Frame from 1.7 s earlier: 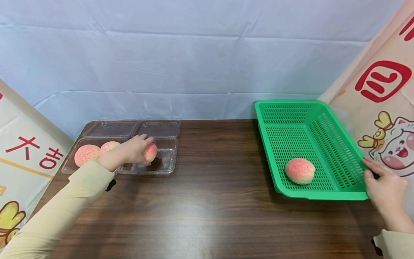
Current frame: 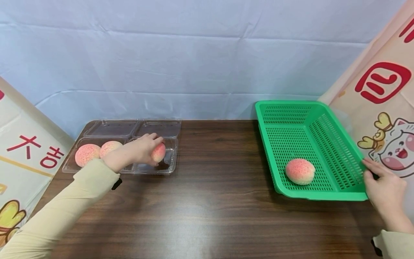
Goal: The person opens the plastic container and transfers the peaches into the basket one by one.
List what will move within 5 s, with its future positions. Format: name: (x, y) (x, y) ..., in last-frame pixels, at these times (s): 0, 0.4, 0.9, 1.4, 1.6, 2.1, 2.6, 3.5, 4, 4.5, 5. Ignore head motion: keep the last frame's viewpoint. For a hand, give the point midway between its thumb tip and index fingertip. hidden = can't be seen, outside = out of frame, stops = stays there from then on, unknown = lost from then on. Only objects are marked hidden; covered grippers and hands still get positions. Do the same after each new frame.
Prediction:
pink and yellow peach: (157, 152) (159, 152) (162, 152) (165, 152) (166, 152) (168, 151) (172, 152) (178, 151) (182, 151) (188, 151) (195, 150)
left hand: (166, 152) (167, 153) (170, 153) (173, 153) (174, 153) (177, 153) (180, 153) (187, 152) (191, 153) (197, 153) (204, 152)

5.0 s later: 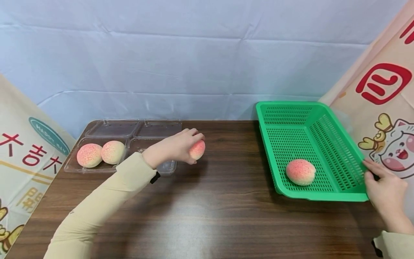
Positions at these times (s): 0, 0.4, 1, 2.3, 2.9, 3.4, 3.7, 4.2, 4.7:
pink and yellow peach: (196, 150) (200, 149) (207, 149) (223, 147) (229, 147) (238, 147) (243, 147) (250, 148) (257, 149)
left hand: (205, 152) (209, 152) (215, 151) (231, 149) (237, 149) (246, 148) (252, 148) (259, 150) (266, 151)

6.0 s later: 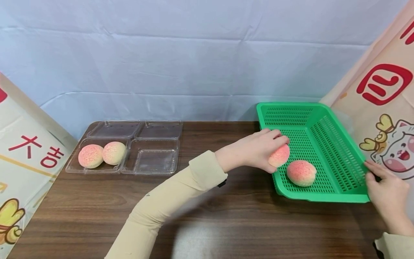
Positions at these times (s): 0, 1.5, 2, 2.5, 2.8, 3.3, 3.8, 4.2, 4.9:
pink and yellow peach: (278, 155) (296, 161) (303, 168) (302, 174) (301, 176) (297, 177) (296, 179) (293, 181) (289, 177)
left hand: (287, 156) (305, 162) (312, 169) (310, 175) (310, 177) (308, 179) (308, 179) (300, 179) (299, 175)

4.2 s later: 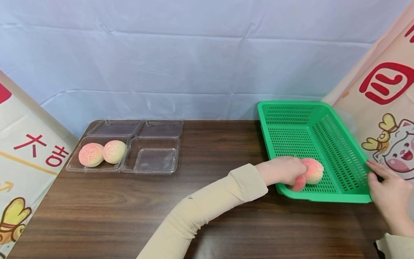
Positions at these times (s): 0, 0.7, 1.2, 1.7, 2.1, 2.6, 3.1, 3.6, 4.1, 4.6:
left hand: (302, 178) (300, 175) (297, 173) (294, 171) (290, 170) (282, 169) (277, 169) (267, 169) (261, 168) (252, 167)

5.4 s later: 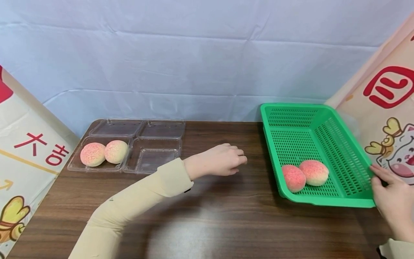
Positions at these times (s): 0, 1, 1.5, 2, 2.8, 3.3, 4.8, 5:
left hand: (245, 167) (236, 164) (228, 163) (222, 162) (212, 160) (205, 159) (183, 155) (180, 154)

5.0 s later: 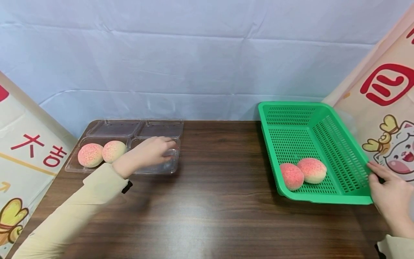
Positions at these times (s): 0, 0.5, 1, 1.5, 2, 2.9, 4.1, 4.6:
left hand: (178, 154) (174, 152) (170, 151) (163, 150) (156, 150) (145, 147) (133, 147) (129, 147)

